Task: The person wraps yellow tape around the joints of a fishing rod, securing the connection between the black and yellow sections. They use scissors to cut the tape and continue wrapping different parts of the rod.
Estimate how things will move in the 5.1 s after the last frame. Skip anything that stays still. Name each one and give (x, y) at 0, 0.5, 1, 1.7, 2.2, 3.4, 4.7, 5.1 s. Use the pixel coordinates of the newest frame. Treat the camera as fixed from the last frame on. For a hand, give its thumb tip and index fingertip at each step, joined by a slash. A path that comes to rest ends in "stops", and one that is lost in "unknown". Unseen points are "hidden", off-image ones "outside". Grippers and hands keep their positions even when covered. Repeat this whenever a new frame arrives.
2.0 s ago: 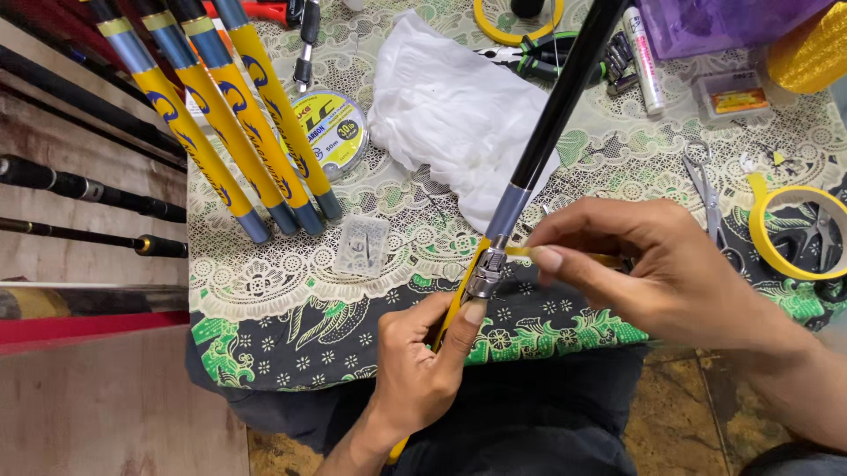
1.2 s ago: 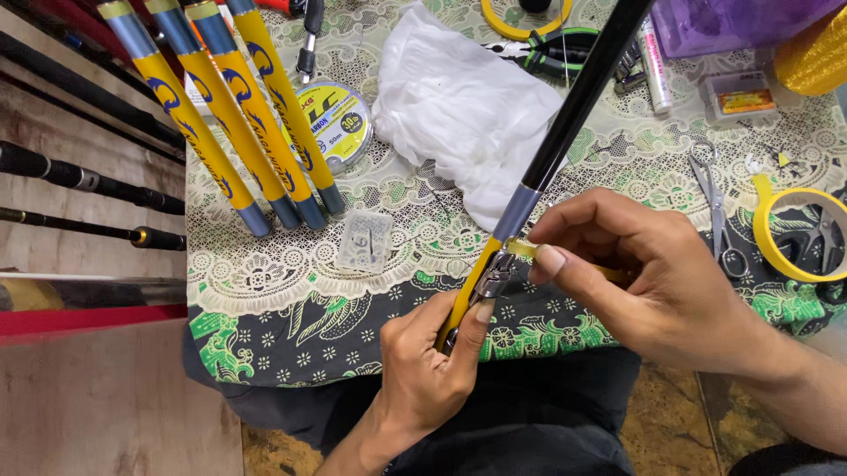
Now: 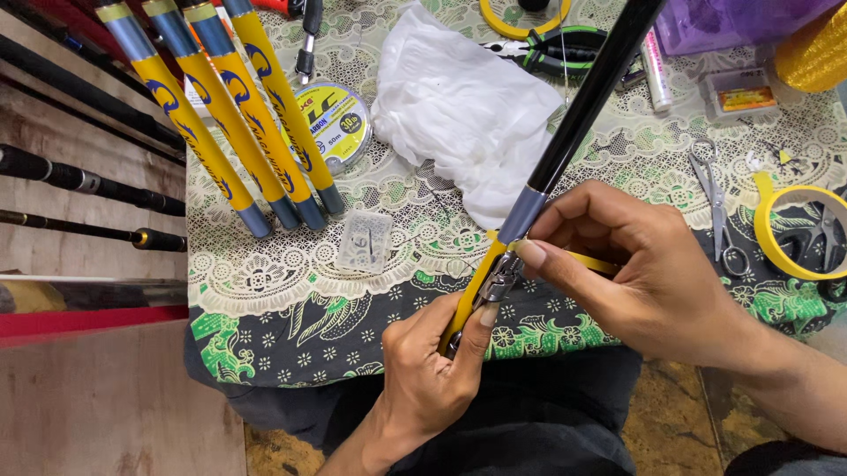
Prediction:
black and yellow fishing rod: (523, 214) (524, 217) (537, 222) (514, 222) (518, 235) (561, 274) (525, 311) (581, 305)
thin yellow tape roll: (592, 263) (575, 262) (493, 246) (576, 252) (588, 255) (524, 251) (525, 309) (538, 355)
left hand: (487, 313)/(482, 315) (487, 315)/(476, 326) (496, 319)/(481, 338) (476, 318)/(474, 359) (478, 331)/(496, 359) (487, 354)/(487, 392) (456, 359)/(432, 411) (477, 367)/(430, 420)
right hand: (523, 260)/(532, 250) (519, 256)/(539, 213) (520, 254)/(499, 242) (582, 288)/(579, 297) (559, 275)/(608, 310) (567, 290)/(551, 301) (519, 312)/(497, 253) (482, 304)/(500, 262)

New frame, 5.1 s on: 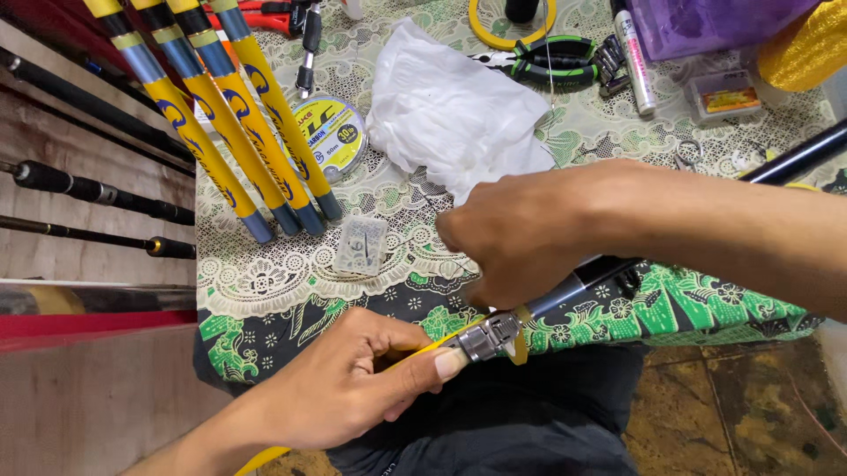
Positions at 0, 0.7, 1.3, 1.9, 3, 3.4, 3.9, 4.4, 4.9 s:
black and yellow fishing rod: (556, 295) (535, 282) (449, 273) (521, 232) (525, 189) (532, 194) (543, 213) (538, 216) (537, 219)
thin yellow tape roll: (517, 344) (442, 170) (479, 227) (479, 289) (595, 305) (569, 269) (586, 269) (575, 266) (563, 256)
left hand: (459, 355)/(416, 405) (454, 344)/(387, 367) (444, 305)/(396, 322) (433, 308)/(393, 321) (442, 280)/(399, 282) (444, 295)/(405, 264) (454, 310)/(415, 270) (452, 313)/(418, 285) (452, 312)/(432, 296)
right hand: (464, 295)/(483, 257) (431, 187)/(418, 178) (477, 224)/(424, 166) (495, 354)/(468, 286) (680, 423)/(630, 357) (604, 320)/(591, 316) (560, 283)/(569, 288) (554, 269)/(597, 337) (543, 261)/(594, 328)

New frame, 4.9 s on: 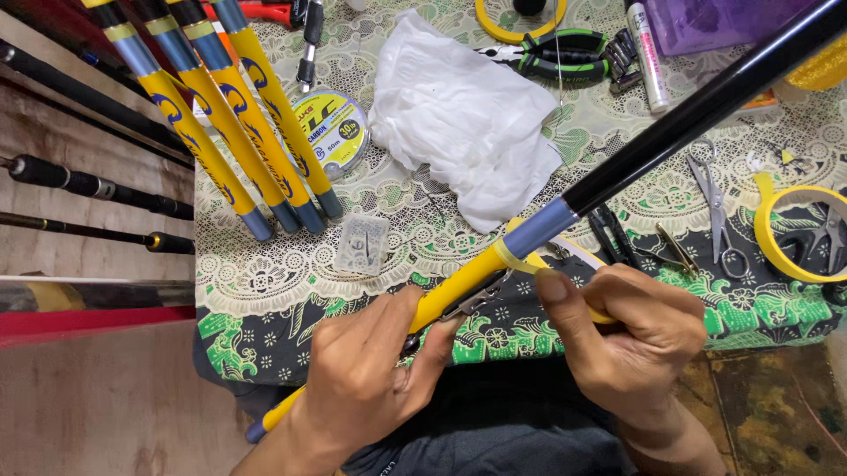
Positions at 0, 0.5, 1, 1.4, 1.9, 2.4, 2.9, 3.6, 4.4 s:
black and yellow fishing rod: (540, 227) (527, 240) (518, 251) (519, 252) (526, 255) (535, 241) (530, 233) (538, 174) (459, 151)
thin yellow tape roll: (566, 267) (549, 261) (539, 267) (542, 269) (543, 268) (515, 276) (481, 235) (508, 176) (499, 177)
left hand: (449, 323)/(429, 305) (450, 328)/(437, 346) (443, 331)/(416, 378) (446, 328)/(440, 369) (449, 328)/(460, 369) (461, 316)/(448, 356) (472, 309)/(467, 353) (478, 263)/(513, 261) (462, 176)/(473, 157)
right hand: (546, 272)/(597, 344) (533, 276)/(583, 335) (518, 280)/(572, 332) (522, 282)/(576, 335) (523, 282)/(573, 334) (520, 271)/(492, 224) (516, 256)/(490, 252) (527, 198)/(497, 198) (521, 173)/(500, 156)

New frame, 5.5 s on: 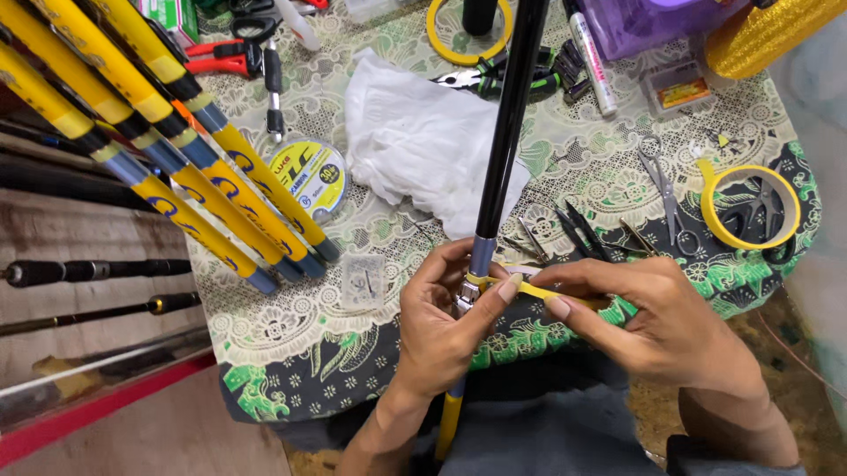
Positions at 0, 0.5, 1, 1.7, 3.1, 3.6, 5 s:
black and yellow fishing rod: (482, 254) (472, 256) (479, 255) (488, 267) (477, 260) (492, 267) (555, 174)
thin yellow tape roll: (545, 288) (534, 285) (534, 276) hidden (547, 223) (519, 240) (652, 82)
black thread snips: (584, 235) (588, 230) (613, 223) hidden hidden (620, 258) (620, 258)
left hand: (514, 283)/(495, 249) (509, 284)/(482, 250) (518, 282)/(487, 247) (522, 294)/(489, 257) (447, 288)/(481, 247) (449, 310)/(494, 235) (535, 316)/(530, 285)
right hand: (548, 308)/(533, 286) (580, 248)/(608, 238) (610, 244)/(613, 211) (541, 262)/(533, 246) (545, 269)/(563, 269) (494, 296)/(510, 241) (609, 76)/(661, 114)

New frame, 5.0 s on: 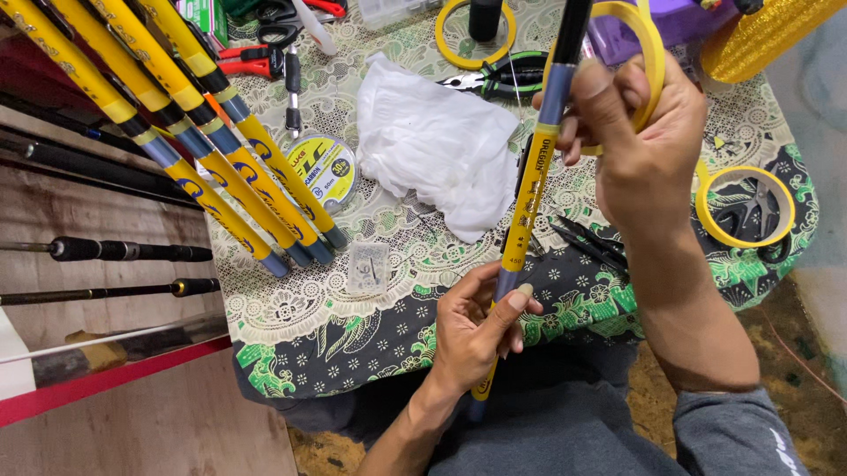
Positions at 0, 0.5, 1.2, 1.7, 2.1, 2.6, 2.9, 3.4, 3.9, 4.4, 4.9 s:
black and yellow fishing rod: (539, 161) (542, 162) (569, 149) (535, 136) (532, 114) (530, 112) (535, 116) (535, 98) (543, 101) (556, 109) (554, 112)
thin yellow tape roll: (617, 75) (633, 71) (655, 57) (623, 147) (625, 198) (586, 288) (702, 232) (644, 206) (589, 235) (584, 250) (582, 246)
left hand: (522, 295)/(520, 269) (529, 296)/(527, 271) (534, 294)/(535, 284) (511, 265)/(495, 250) (523, 235)/(508, 216) (515, 227)/(500, 211) (518, 230)/(503, 214) (518, 220)/(503, 201) (518, 220)/(498, 177) (488, 243)/(497, 215) (494, 236)/(504, 223)
right hand: (578, 70)/(627, 104) (610, 57)/(645, 87) (630, 54)/(686, 69) (699, 140)/(628, 152) (685, 209)/(643, 216) (626, 335)/(600, 314) (770, 292)/(732, 302) (706, 243)/(690, 225) (608, 259)/(595, 252) (587, 279)/(581, 262) (578, 273)/(573, 263)

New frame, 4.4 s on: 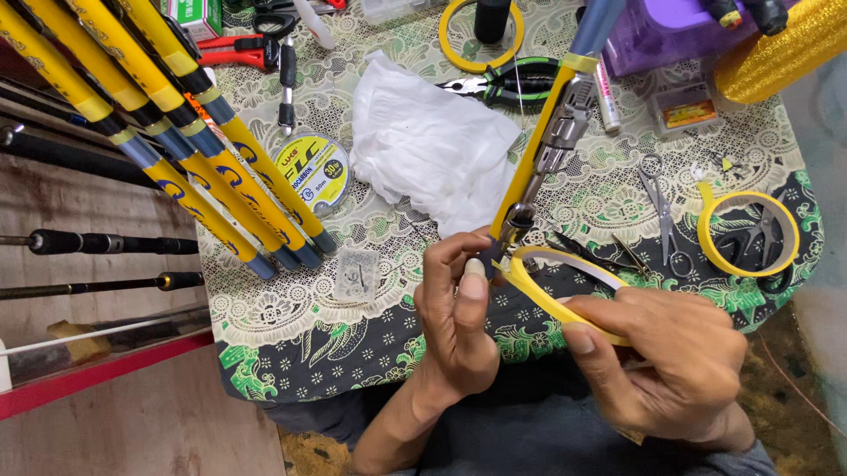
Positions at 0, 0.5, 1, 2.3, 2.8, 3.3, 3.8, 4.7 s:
black and yellow fishing rod: (552, 139) (550, 143) (551, 146) (549, 151) (549, 149) (550, 151) (552, 154) (568, 165)
thin yellow tape roll: (572, 294) (570, 288) (580, 274) (582, 249) (582, 246) (575, 245) (578, 243) (590, 262)
left hand: (473, 277)/(484, 244) (479, 271)/(491, 254) (482, 260)/(488, 251) (490, 253)/(493, 248) (491, 249)/(494, 245) (495, 247)/(497, 246) (501, 248)/(503, 246) (507, 264)/(512, 267)
right hand: (573, 328)/(569, 305) (563, 319)/(561, 304) (554, 292)/(556, 286) (536, 253)/(604, 303) (540, 249)/(592, 293) (539, 243)/(603, 296) (541, 238)/(600, 292) (552, 262)/(600, 299)

